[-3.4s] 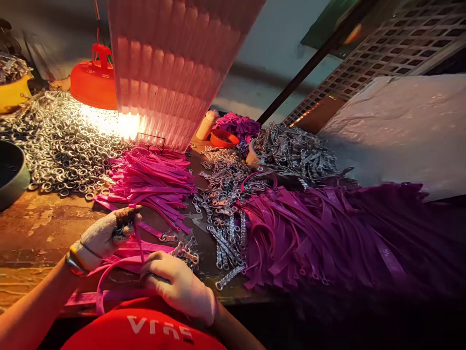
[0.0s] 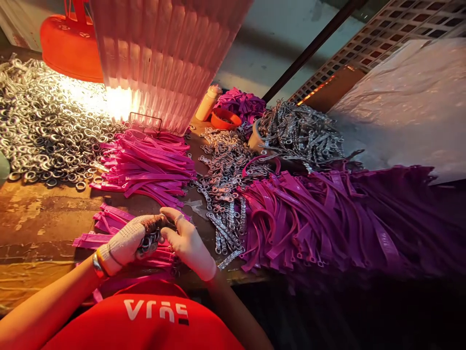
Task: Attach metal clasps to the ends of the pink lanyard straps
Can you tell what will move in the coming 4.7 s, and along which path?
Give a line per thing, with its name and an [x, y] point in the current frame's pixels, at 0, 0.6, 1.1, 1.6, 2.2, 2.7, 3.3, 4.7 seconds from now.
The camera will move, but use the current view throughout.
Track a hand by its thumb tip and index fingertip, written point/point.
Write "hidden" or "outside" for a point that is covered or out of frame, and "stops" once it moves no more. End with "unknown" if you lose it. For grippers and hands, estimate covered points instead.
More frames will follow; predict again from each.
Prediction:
handful of metal rings: [149, 239] [147, 245] [145, 254] [137, 234] [150, 239] [145, 246] [159, 240] [152, 235]
pink lanyard strap: [127, 216] [127, 216] [127, 216] [126, 216] [137, 212] [147, 222] [144, 216] [139, 215]
left hand: [161, 222]/[167, 226] [161, 225]/[160, 236] [161, 237]/[156, 247] [145, 223]/[151, 219] [160, 234]/[168, 222] [163, 225]/[159, 237] [171, 237]/[164, 242] [161, 213]/[172, 222]
right hand: [164, 229]/[160, 210] [168, 230]/[163, 226] [161, 242]/[165, 252] [165, 221]/[167, 227] [169, 228]/[168, 240] [176, 239]/[168, 227] [173, 226]/[169, 225] [207, 191]/[205, 190]

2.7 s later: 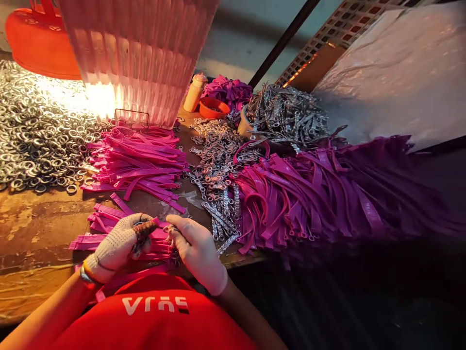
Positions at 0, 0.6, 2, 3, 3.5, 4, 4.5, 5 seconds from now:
handful of metal rings: [141, 242] [155, 235] [148, 230] [144, 245] [147, 245] [147, 243] [136, 253] [145, 250]
metal clasp: hidden hidden [197, 177] [162, 228] [161, 233] [158, 235] stops
left hand: [156, 220]/[155, 231] [166, 230]/[161, 236] [155, 209]/[167, 216] [158, 226]/[161, 234] [158, 227]/[161, 227] [163, 242]/[158, 239] [148, 231]/[156, 233] [156, 241]/[156, 250]
right hand: [171, 231]/[162, 221] [168, 220]/[164, 219] [200, 182]/[199, 182] [162, 229]/[162, 221] [161, 230]/[159, 223] [160, 234]/[159, 229] [158, 234]/[157, 229] [166, 237]/[154, 233]

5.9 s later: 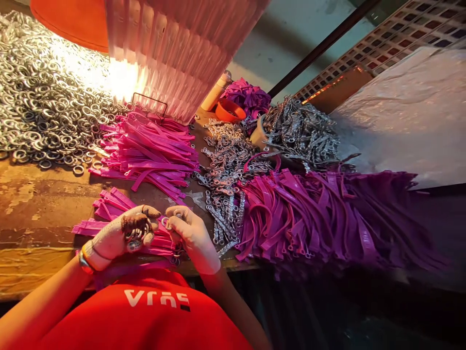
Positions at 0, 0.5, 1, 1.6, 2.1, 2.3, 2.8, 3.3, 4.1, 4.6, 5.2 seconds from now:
handful of metal rings: [136, 235] [150, 228] [147, 235] [142, 215] [142, 217] [141, 219] [130, 209] [138, 227] [146, 234] [150, 239] [156, 244]
pink lanyard strap: hidden hidden hidden hidden hidden [150, 160] [148, 208] [141, 243] [132, 258] [139, 265] [146, 260]
left hand: [150, 216]/[157, 215] [158, 224]/[160, 226] [161, 220]/[155, 232] [156, 192]/[161, 201] [157, 196]/[161, 192] [153, 201]/[160, 202] [142, 191]/[150, 194] [154, 205]/[151, 217] [161, 231]/[145, 246] unknown
right hand: [168, 220]/[168, 214] [162, 219]/[158, 219] [164, 223]/[163, 231] [196, 175]/[190, 181] [168, 156]/[169, 156] [162, 158]/[164, 158] [166, 236]/[173, 256] [169, 224]/[161, 211] [164, 230]/[161, 226] [169, 229]/[166, 228] [171, 235]/[163, 224]

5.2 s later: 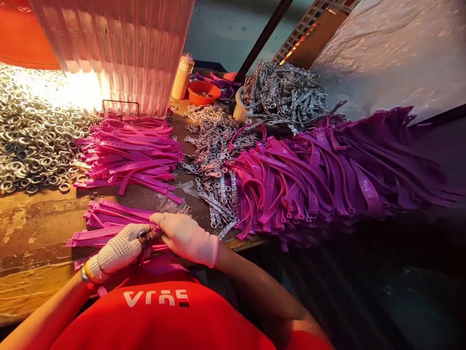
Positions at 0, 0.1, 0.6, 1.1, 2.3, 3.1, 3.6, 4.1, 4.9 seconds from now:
handful of metal rings: [146, 243] [146, 244] [148, 245] hidden [138, 241] [150, 258] [153, 256] [151, 249] [117, 223]
pink lanyard strap: [142, 261] [142, 261] [141, 261] [136, 213] [137, 206] [137, 206] [137, 206] [137, 206] [141, 204]
metal clasp: hidden hidden hidden hidden [180, 200] [166, 231] [164, 243] hidden hidden
right hand: [161, 232]/[152, 222] [162, 232]/[151, 223] [163, 239]/[165, 236] [156, 241]/[164, 233] [185, 197]/[180, 195] [166, 234]/[165, 227] [163, 245]/[158, 245] [161, 240]/[169, 248] [151, 203]/[157, 205]

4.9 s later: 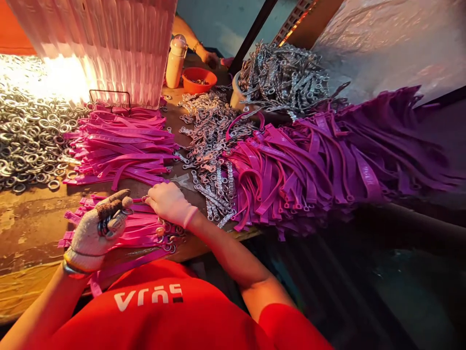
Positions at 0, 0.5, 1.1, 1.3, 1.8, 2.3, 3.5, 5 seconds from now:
handful of metal rings: [108, 222] [104, 235] [108, 242] [95, 245] [91, 315] [77, 256] [152, 171] [88, 218]
pink lanyard strap: [135, 200] [98, 210] [98, 210] [98, 210] [98, 210] hidden hidden hidden
pink lanyard strap: hidden hidden hidden hidden hidden hidden [141, 210] [123, 209]
left hand: [117, 206]/[124, 193] [113, 217]/[119, 196] [118, 219]/[122, 220] [95, 220]/[110, 221] [110, 297]/[115, 306] [82, 233]/[99, 227] [168, 166]/[167, 171] [91, 222]/[100, 205]
right hand: [144, 199]/[151, 201] [140, 209]/[137, 215] [118, 234]/[112, 241] [128, 236]/[122, 242] [141, 280]/[145, 275] [129, 223]/[134, 222] [180, 170]/[171, 165] [150, 226]/[163, 218]

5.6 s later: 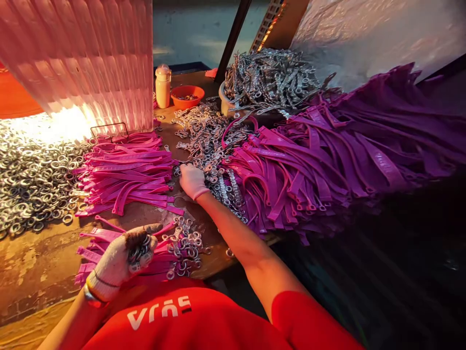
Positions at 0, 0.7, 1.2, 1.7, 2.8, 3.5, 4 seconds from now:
handful of metal rings: [139, 251] [144, 260] [148, 267] [145, 267] [143, 263] [150, 224] hidden
metal clasp: [178, 171] [167, 204] [153, 247] [156, 252] hidden [163, 212] [167, 200]
right hand: [185, 174]/[182, 172] [150, 254]/[134, 253] [156, 248]/[146, 240] [159, 254]/[143, 243] [160, 237]/[162, 248] [161, 216]/[160, 220] [169, 205]/[163, 202]

